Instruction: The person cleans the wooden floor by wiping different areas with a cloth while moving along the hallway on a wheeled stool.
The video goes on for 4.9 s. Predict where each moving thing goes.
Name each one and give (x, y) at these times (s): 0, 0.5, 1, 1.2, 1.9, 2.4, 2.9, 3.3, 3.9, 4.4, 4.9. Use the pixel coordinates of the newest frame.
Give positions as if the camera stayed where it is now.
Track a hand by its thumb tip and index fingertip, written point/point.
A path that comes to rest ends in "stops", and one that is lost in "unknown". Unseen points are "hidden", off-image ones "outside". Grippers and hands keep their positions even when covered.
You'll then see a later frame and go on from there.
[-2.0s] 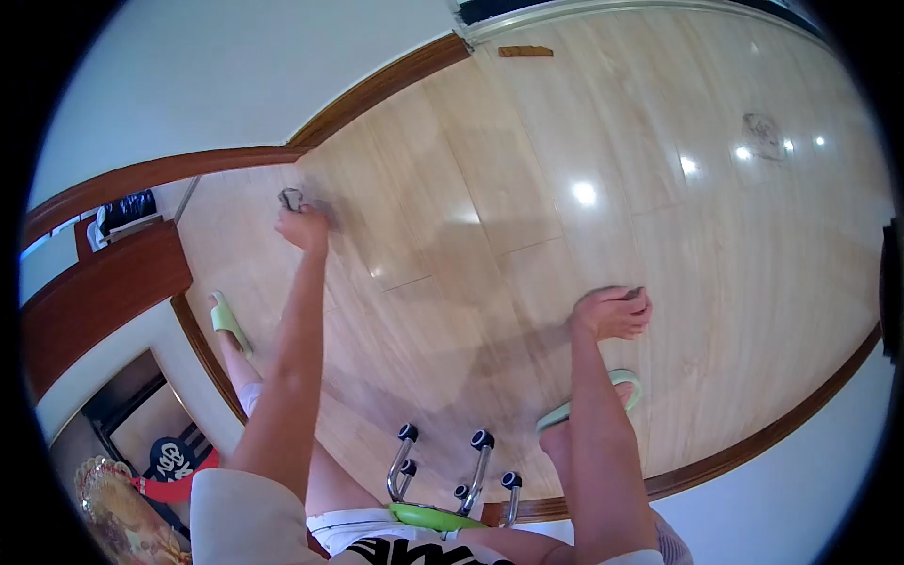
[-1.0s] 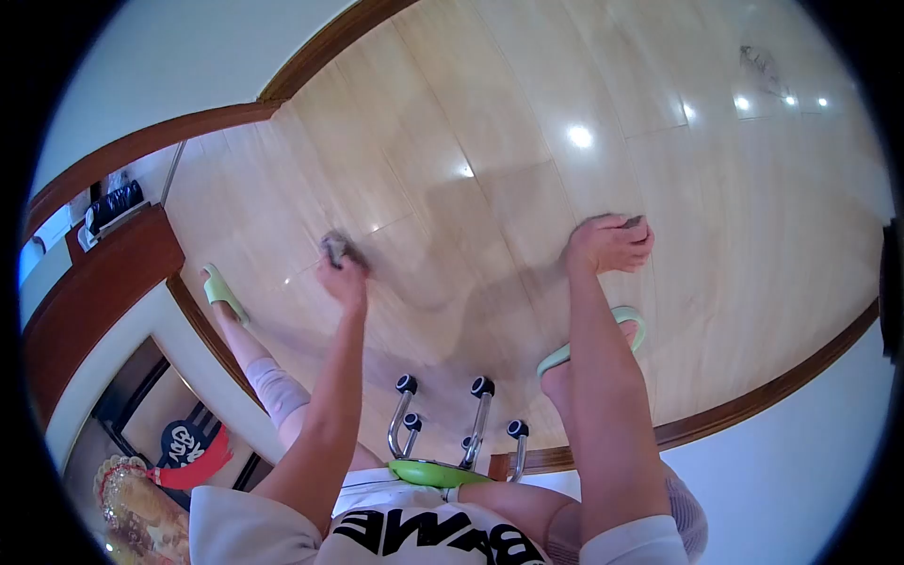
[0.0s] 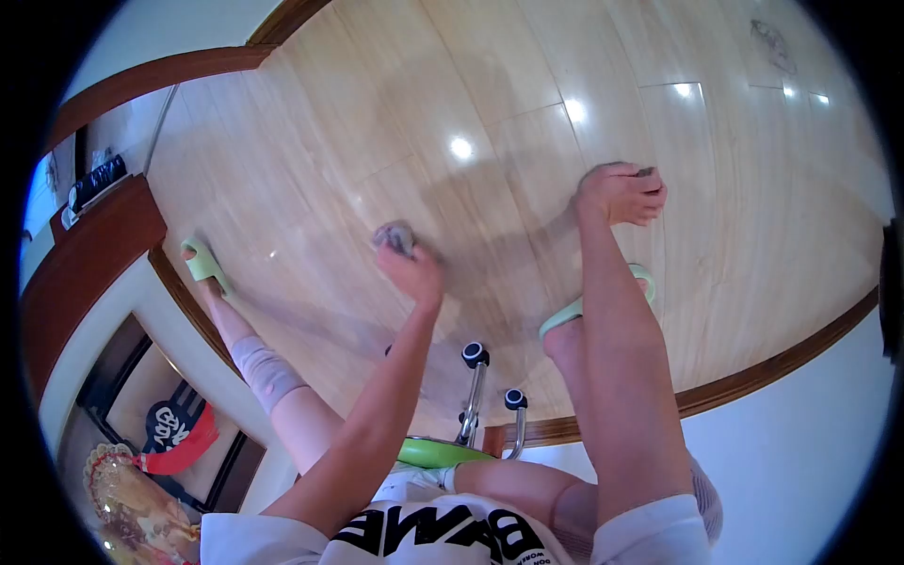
gray and pink cloth: (395, 237) (490, 157) (358, 339) (341, 376) (333, 345) (352, 297) (393, 278) (467, 196) (425, 183) (413, 272) (441, 259)
left hand: (409, 248)/(383, 239) (502, 173)/(480, 148) (353, 347)/(340, 322) (333, 383)/(316, 356) (329, 345)/(323, 335) (360, 308)/(351, 302) (403, 283)/(385, 277) (469, 204)/(447, 191) (444, 195)/(425, 185) (423, 290)/(408, 271) (440, 275)/(440, 251)
right hand: (633, 168)/(653, 173) (626, 165)/(646, 170) (620, 167)/(633, 161) (556, 193)/(562, 174) (477, 314)/(485, 300) (539, 274)/(538, 268) (635, 254)/(641, 245) (634, 215)/(640, 206) (641, 197)/(657, 191) (638, 198)/(653, 193) (650, 197)/(664, 198)

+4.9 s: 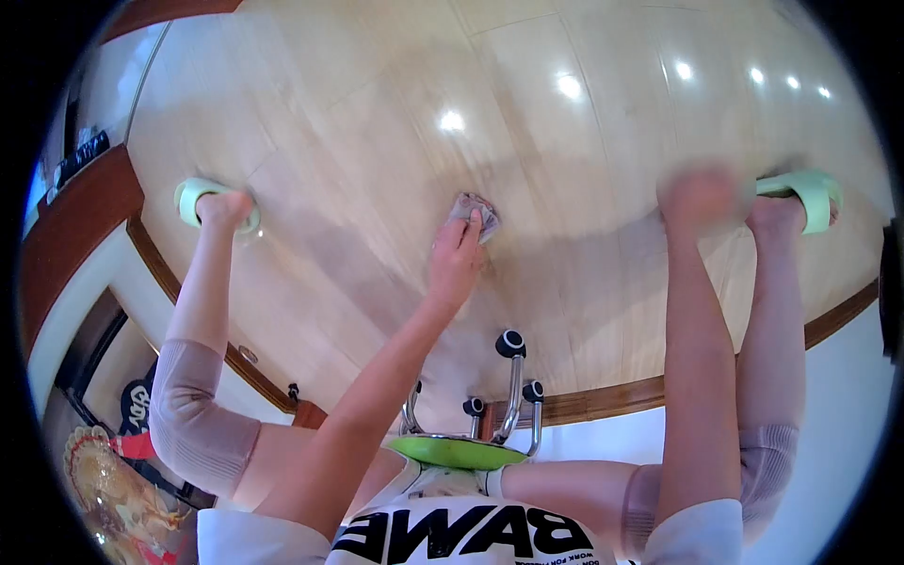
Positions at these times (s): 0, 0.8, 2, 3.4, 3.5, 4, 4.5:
gray and pink cloth: (475, 216) (445, 183) (521, 150) (586, 285) (591, 260) (642, 90) hidden
left hand: (471, 237)/(477, 205) (440, 213)/(443, 180) (522, 154)/(499, 139) (410, 103)/(399, 87) (417, 53)/(404, 33) (486, 40)/(463, 14) (505, 37)/(481, 11)
right hand: (702, 171)/(715, 173) (696, 164)/(708, 166) (709, 160)/(728, 156) (593, 273)/(593, 294) (593, 243)/(594, 262) (656, 80)/(658, 97) (697, 194)/(691, 207)

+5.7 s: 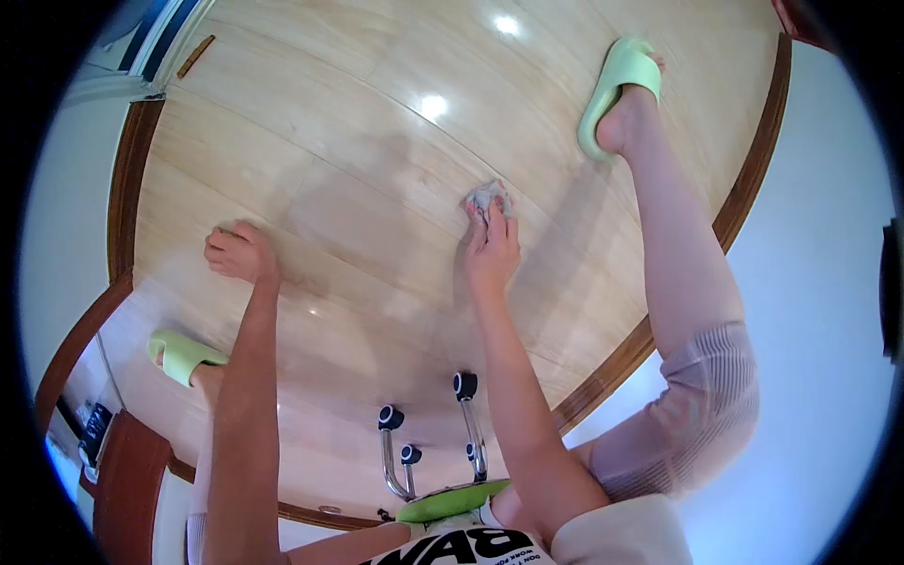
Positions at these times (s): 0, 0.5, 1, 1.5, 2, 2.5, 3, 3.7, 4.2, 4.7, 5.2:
gray and pink cloth: (489, 201) (503, 205) (444, 135) (363, 118) (466, 229) (341, 168) (367, 47) (328, 85) (218, 137) (354, 31) (368, 28)
small wooden trim strip: (195, 56) (195, 56) (195, 56) (195, 56) (195, 56) (195, 56) (195, 56) (195, 56) (195, 56) (195, 56) (192, 79)
left hand: (236, 223)/(217, 230) (243, 212)/(223, 228) (248, 215)/(225, 230) (257, 215)/(231, 231) (259, 219)/(232, 233) (257, 235)/(228, 240) (258, 243)/(231, 244) (272, 258)/(246, 259) (272, 255)/(247, 257) (209, 167)/(185, 174) (206, 162)/(182, 174)
right hand: (476, 220)/(489, 208) (485, 212)/(500, 202) (425, 146)/(442, 137) (343, 114)/(361, 110) (454, 203)/(467, 201) (324, 190)/(325, 166) (351, 61)/(344, 49) (283, 106)/(277, 101) (215, 157)/(203, 139) (310, 35)/(303, 20) (195, 83)/(196, 75)

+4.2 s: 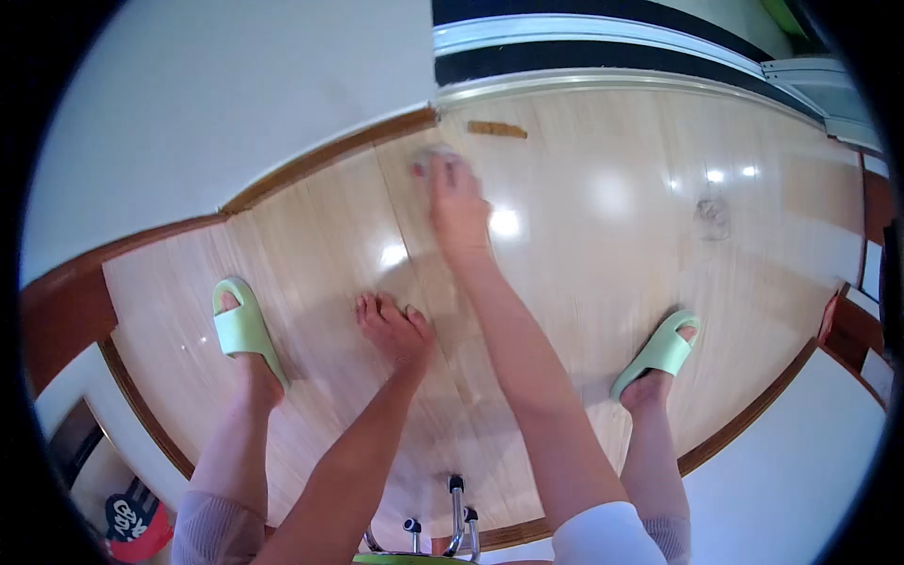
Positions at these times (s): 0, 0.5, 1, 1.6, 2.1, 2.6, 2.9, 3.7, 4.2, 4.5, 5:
gray and pink cloth: (436, 161) (610, 205) (620, 214) (620, 214) (620, 214) (620, 214) (620, 214) (520, 121) (510, 126) (657, 162) (615, 186)
small wooden trim strip: (497, 130) (497, 130) (487, 127) (429, 125) (431, 119) (433, 118) (420, 114) stops
left hand: (407, 310)/(383, 294) (428, 195)/(401, 176) (429, 188)/(397, 171) (426, 191)/(392, 170) (418, 191)/(386, 173) (429, 187)/(398, 172) (429, 186)/(398, 173) (426, 188)/(396, 170) (429, 188)/(399, 173) (419, 192)/(390, 180) (423, 187)/(394, 173)
right hand: (434, 187)/(437, 158) (603, 195)/(608, 176) (506, 124)/(507, 112) (452, 101)/(439, 113) (439, 115)/(450, 117) (438, 113)/(447, 111) (570, 172)/(615, 150) (537, 143)/(531, 113) (533, 146)/(529, 114) (660, 182)/(664, 149) (627, 208)/(631, 181)

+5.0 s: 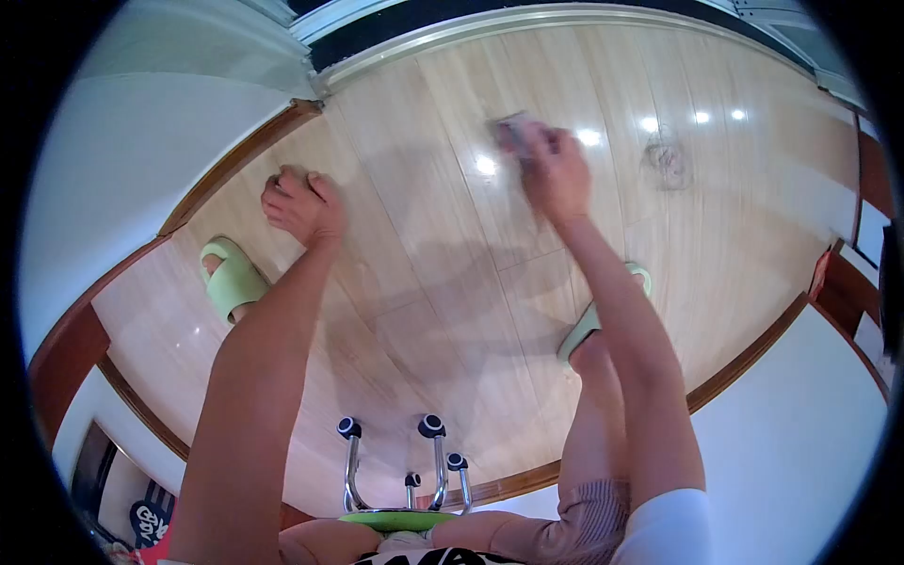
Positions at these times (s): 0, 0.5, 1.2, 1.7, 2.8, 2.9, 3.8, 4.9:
gray and pink cloth: (518, 136) (444, 214) (541, 162) (491, 165) (470, 99) (354, 157) (403, 275) (525, 190)
left hand: (314, 175)/(284, 168) (306, 179)/(280, 170) (300, 173)/(271, 170) (299, 178)/(273, 172) (264, 213)/(261, 179) (255, 212)/(248, 180) (329, 213)/(344, 192) (363, 189)/(407, 160)
right hand: (530, 158)/(528, 128) (455, 222)/(448, 211) (546, 190)/(534, 158) (508, 191)/(492, 158) (470, 127)/(452, 97) (367, 179)/(339, 163) (408, 296)/(405, 274) (534, 222)/(530, 189)

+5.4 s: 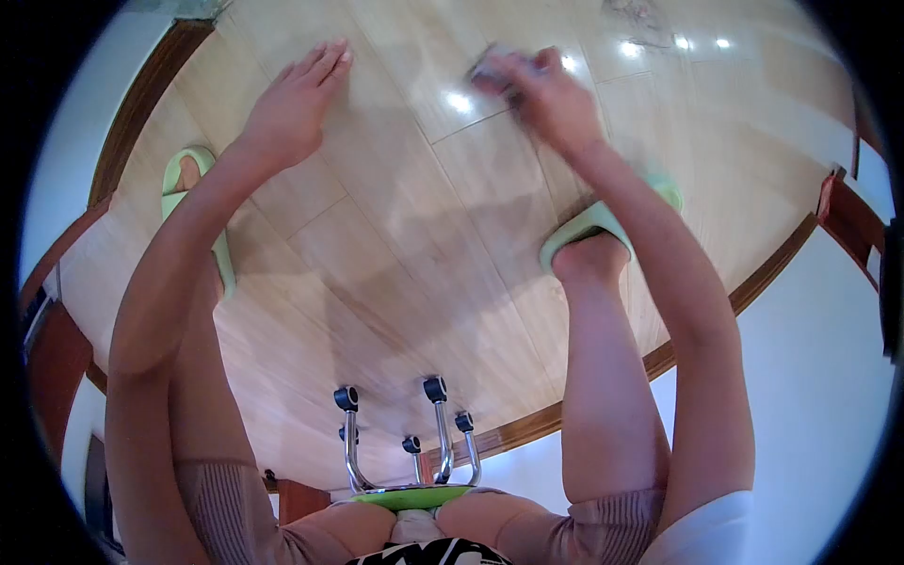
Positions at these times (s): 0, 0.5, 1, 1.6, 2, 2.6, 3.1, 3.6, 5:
gray and pink cloth: (496, 72) (537, 153) (480, 160) (698, 158) (649, 60) (691, 110) (723, 134) outside outside
left hand: (300, 107)/(347, 51) (343, 155)/(342, 67) (334, 157)/(328, 78) (334, 162)/(328, 97) (423, 19)/outside (422, 30)/outside (417, 32)/outside (426, 30)/outside (436, 7)/outside
right hand: (520, 91)/(495, 59) (545, 162)/(527, 141) (494, 170)/(481, 140) (699, 164)/(707, 148) (657, 82)/(667, 54) (685, 127)/(700, 107) (714, 145)/(729, 140) (666, 19)/outside outside

